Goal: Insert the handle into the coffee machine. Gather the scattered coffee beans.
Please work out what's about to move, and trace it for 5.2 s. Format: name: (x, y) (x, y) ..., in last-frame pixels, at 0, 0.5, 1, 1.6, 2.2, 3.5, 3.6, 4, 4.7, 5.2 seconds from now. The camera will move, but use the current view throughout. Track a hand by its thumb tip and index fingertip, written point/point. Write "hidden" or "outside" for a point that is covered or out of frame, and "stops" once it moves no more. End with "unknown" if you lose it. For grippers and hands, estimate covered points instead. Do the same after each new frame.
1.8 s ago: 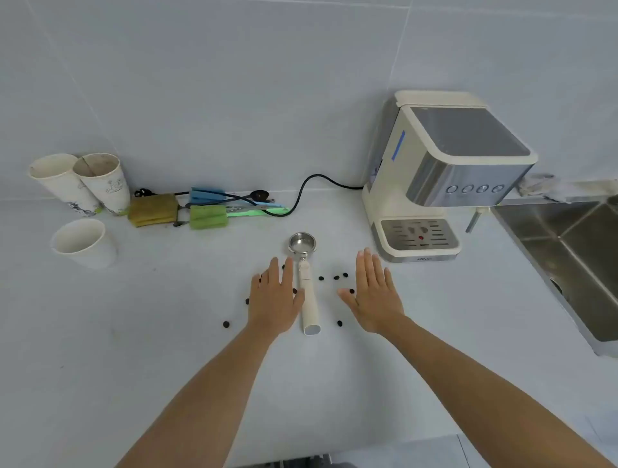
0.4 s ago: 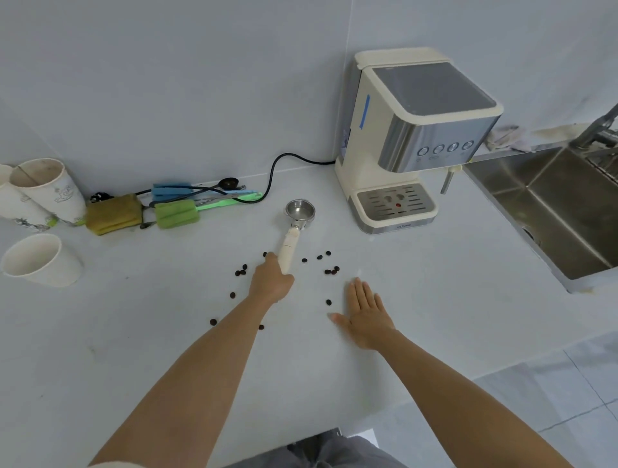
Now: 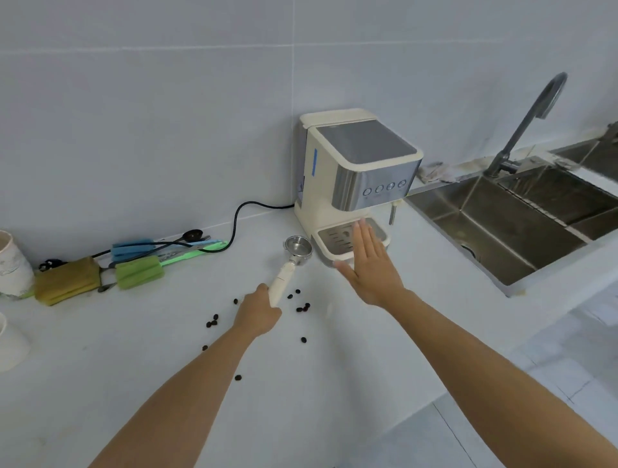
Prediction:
portafilter with cream handle: (285, 275) (298, 276) (309, 260) (308, 255) (307, 255) (345, 256) (345, 257) (345, 257) (345, 263) (345, 263)
left hand: (275, 311)/(268, 298) (283, 308)/(281, 292) (290, 284)/(295, 271) (297, 273)/(303, 260) (299, 270)/(303, 258) (355, 280)/(336, 270) (355, 280)/(334, 268) (358, 274)/(337, 267) (210, 258)/(180, 232) (196, 416)/(159, 378)
right hand: (333, 258)/(357, 224) (336, 216)/(351, 182) (338, 211)/(341, 179) (336, 213)/(339, 178) (337, 213)/(340, 178) (338, 211)/(340, 178) (337, 212)/(340, 178) (338, 212)/(344, 181) (235, 230)/(252, 187) (223, 371)/(252, 318)

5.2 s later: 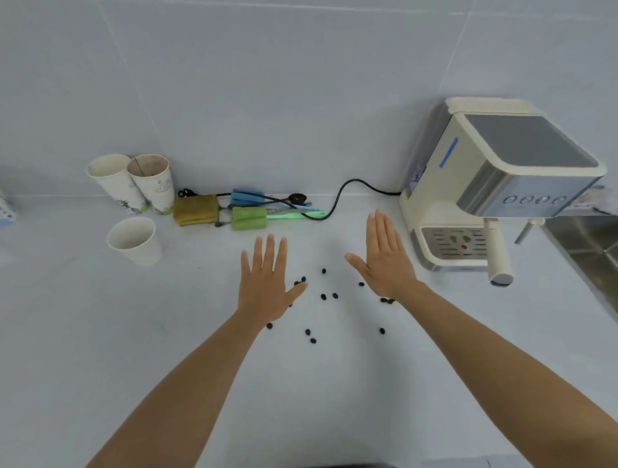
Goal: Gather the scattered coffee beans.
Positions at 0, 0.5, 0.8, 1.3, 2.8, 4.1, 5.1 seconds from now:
dark coffee beans: (328, 300) (328, 300) (325, 251) (324, 243) (310, 258) hidden hidden
left hand: (310, 282)/(279, 239) (308, 300)/(256, 259) (313, 294)/(256, 258) (314, 268)/(277, 226) (294, 258)/(281, 245) (273, 267)/(301, 277) (305, 259)/(327, 251)
right hand: (351, 255)/(374, 216) (358, 286)/(386, 254) (359, 283)/(387, 255) (352, 254)/(374, 226) (305, 275)/(306, 238) (310, 262)/(313, 261) (285, 250)/(300, 267)

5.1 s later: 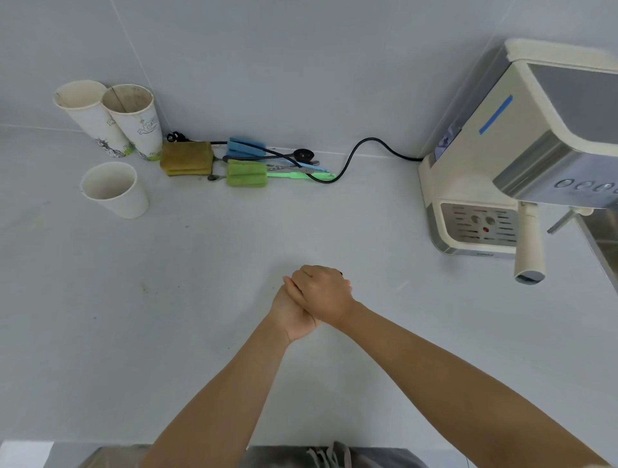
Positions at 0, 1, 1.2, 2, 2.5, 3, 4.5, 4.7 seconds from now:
dark coffee beans: hidden (296, 308) (289, 316) (287, 326) (289, 324) (295, 311) (289, 326) (285, 326)
left hand: (312, 281)/(336, 275) (293, 290)/(317, 291) (288, 298)/(312, 299) (288, 306)/(312, 307) (291, 303)/(316, 305) (295, 293)/(319, 296) (290, 307)/(313, 308) (285, 306)/(308, 308)
right hand: (292, 271)/(306, 290) (323, 266)/(324, 282) (348, 264)/(345, 256) (315, 263)/(327, 282) (311, 264)/(327, 284) (315, 259)/(330, 282) (337, 292)/(338, 294) (338, 294)/(341, 296)

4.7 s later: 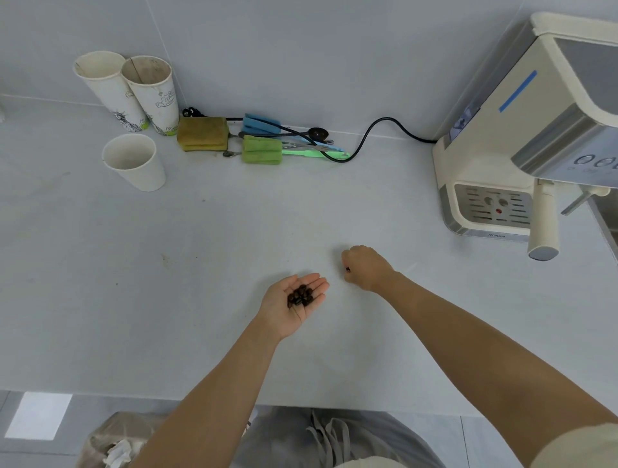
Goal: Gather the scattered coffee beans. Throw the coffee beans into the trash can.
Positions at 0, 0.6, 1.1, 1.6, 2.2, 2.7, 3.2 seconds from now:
dark coffee beans: (300, 296) (267, 301) (212, 390) outside outside outside outside
left hand: (301, 278)/(323, 279) (262, 284)/(286, 278) (199, 372)/(215, 359) outside outside outside outside
right hand: (351, 269)/(354, 270) (290, 287)/(288, 283) (217, 374)/(202, 372) outside outside outside outside

